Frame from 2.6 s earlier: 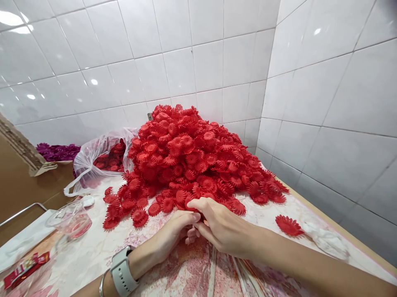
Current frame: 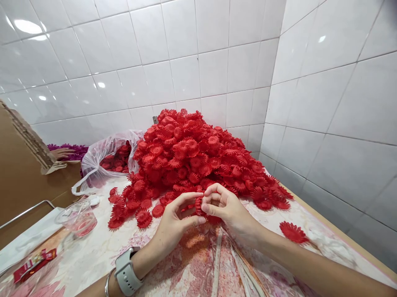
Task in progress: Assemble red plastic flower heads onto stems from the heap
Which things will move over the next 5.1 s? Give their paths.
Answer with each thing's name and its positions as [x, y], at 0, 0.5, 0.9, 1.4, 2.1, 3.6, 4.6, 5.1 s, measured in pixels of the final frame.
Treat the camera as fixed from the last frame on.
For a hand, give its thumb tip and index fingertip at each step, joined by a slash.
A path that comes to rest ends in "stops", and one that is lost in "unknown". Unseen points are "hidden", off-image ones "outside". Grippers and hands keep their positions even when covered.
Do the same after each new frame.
red plastic flower head: [201, 207] [200, 200] [199, 206] [204, 213] [193, 234] [203, 245] stops
stack of red flower petal layers: hidden hidden hidden hidden [219, 202] [200, 207] [201, 202] [201, 204]
left hand: [207, 219]/[203, 197] [206, 214]/[196, 196] [201, 210]/[203, 214] [203, 219]/[201, 226] [187, 235]/[189, 237] [199, 208]/[195, 221] [201, 213]/[207, 201] [202, 212]/[206, 218]
right hand: [198, 207]/[207, 197] [202, 206]/[206, 201] [201, 204]/[206, 204] [213, 213]/[221, 205] [230, 202]/[228, 194] [200, 202]/[210, 206] [198, 207]/[212, 203] [199, 207]/[210, 203]

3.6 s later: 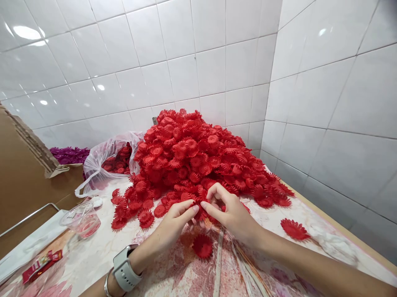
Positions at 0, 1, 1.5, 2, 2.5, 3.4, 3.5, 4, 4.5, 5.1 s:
stack of red flower petal layers: [200, 206] [202, 202] [201, 203] [198, 204] [182, 194] [202, 200] [199, 202] [199, 207] stops
left hand: [200, 208]/[196, 220] [202, 212]/[208, 200] [203, 212]/[207, 217] [194, 199]/[187, 216] [180, 187]/[188, 199] [206, 215]/[202, 197] [203, 211]/[202, 198] [202, 209]/[197, 214] [200, 205]/[197, 211] [199, 204]/[190, 231]
right hand: [201, 202]/[210, 205] [198, 206]/[212, 202] [199, 206]/[211, 202] [205, 201]/[215, 195] [224, 176]/[229, 169] [204, 201]/[212, 194] [201, 202]/[209, 196] [197, 214]/[202, 204] [204, 201]/[204, 196] [210, 196]/[208, 194]

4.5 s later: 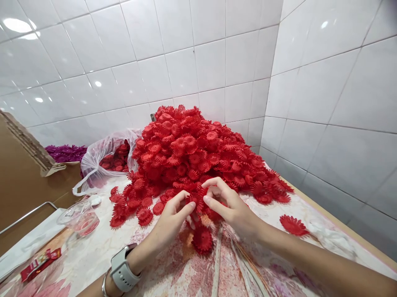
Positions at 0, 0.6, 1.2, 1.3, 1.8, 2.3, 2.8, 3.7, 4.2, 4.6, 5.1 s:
stack of red flower petal layers: [195, 202] [195, 204] [199, 211] [200, 209] [196, 205] [198, 212] [197, 203] [199, 207] [194, 204] [191, 200] [199, 208]
left hand: [198, 202]/[196, 208] [198, 201]/[189, 228] [199, 205]/[192, 240] [201, 211]/[197, 240] [199, 204]/[190, 229] [206, 211]/[190, 237] [201, 202]/[203, 230] [202, 203]/[185, 230] [199, 201]/[202, 230] [196, 199]/[198, 219] [202, 207]/[190, 230]
right hand: [202, 198]/[203, 193] [208, 193]/[207, 191] [201, 217]/[197, 207] [203, 211]/[199, 202] [203, 208]/[201, 198] [196, 220]/[196, 207] [207, 188]/[212, 185] [202, 206]/[206, 199] [210, 187]/[214, 183] [214, 180]/[221, 181] [196, 217]/[198, 208]

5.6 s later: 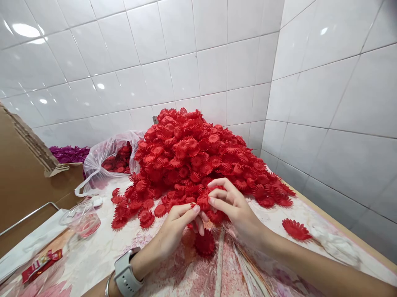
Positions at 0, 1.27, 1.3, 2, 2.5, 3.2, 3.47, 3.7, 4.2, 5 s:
red plastic petal cluster: hidden [215, 195] [214, 195] [201, 207] [203, 198] [203, 206] [204, 202] [211, 197] [204, 202] [203, 201]
left hand: [202, 206]/[206, 232] [195, 204]/[202, 196] [203, 212]/[211, 208] [199, 203]/[199, 202] [201, 206]/[199, 202] [207, 214]/[210, 218] [191, 200]/[192, 206] [176, 186]/[176, 186] [200, 208]/[200, 205] [198, 205]/[202, 205]
right hand: [208, 199]/[210, 190] [218, 187]/[215, 179] [216, 187]/[215, 179] [201, 211]/[201, 204] [203, 203]/[200, 193] [200, 205]/[202, 200] [203, 199]/[202, 190] [206, 195]/[206, 184] [199, 203]/[214, 195] [200, 204]/[211, 194]

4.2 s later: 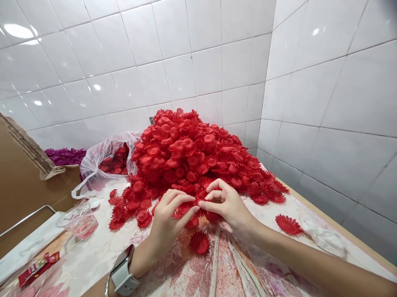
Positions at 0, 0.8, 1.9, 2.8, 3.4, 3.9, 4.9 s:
red plastic petal cluster: [200, 200] [199, 199] [202, 188] [208, 184] hidden hidden hidden
left hand: [195, 207]/[196, 204] [194, 204]/[198, 204] [170, 183]/[167, 185] [177, 189]/[177, 193] [181, 191]/[182, 196] [181, 186]/[183, 189] [187, 186]/[169, 194]
right hand: [194, 202]/[209, 194] [195, 203]/[206, 192] [205, 188]/[210, 182] [209, 179]/[215, 176] [202, 188]/[208, 187] [210, 184]/[212, 186] [199, 200]/[203, 196]

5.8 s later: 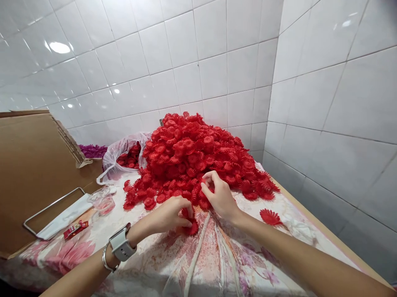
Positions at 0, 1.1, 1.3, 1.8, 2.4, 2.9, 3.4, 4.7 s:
red plastic flower head: [190, 225] [189, 190] [194, 185] [199, 188] [192, 187] stops
left hand: [192, 221]/[192, 223] [185, 189]/[187, 186] [194, 186]/[192, 182] [197, 190]/[198, 188] [195, 193]/[194, 195] [195, 191]/[195, 195] [194, 189]/[192, 194] [195, 193]/[194, 198]
right hand: [203, 184]/[204, 182] [195, 186]/[196, 187] [197, 187]/[197, 184] [196, 191]/[196, 182] [191, 191]/[197, 183] [191, 190]/[197, 182] [194, 185]/[203, 180] [195, 194]/[196, 188]

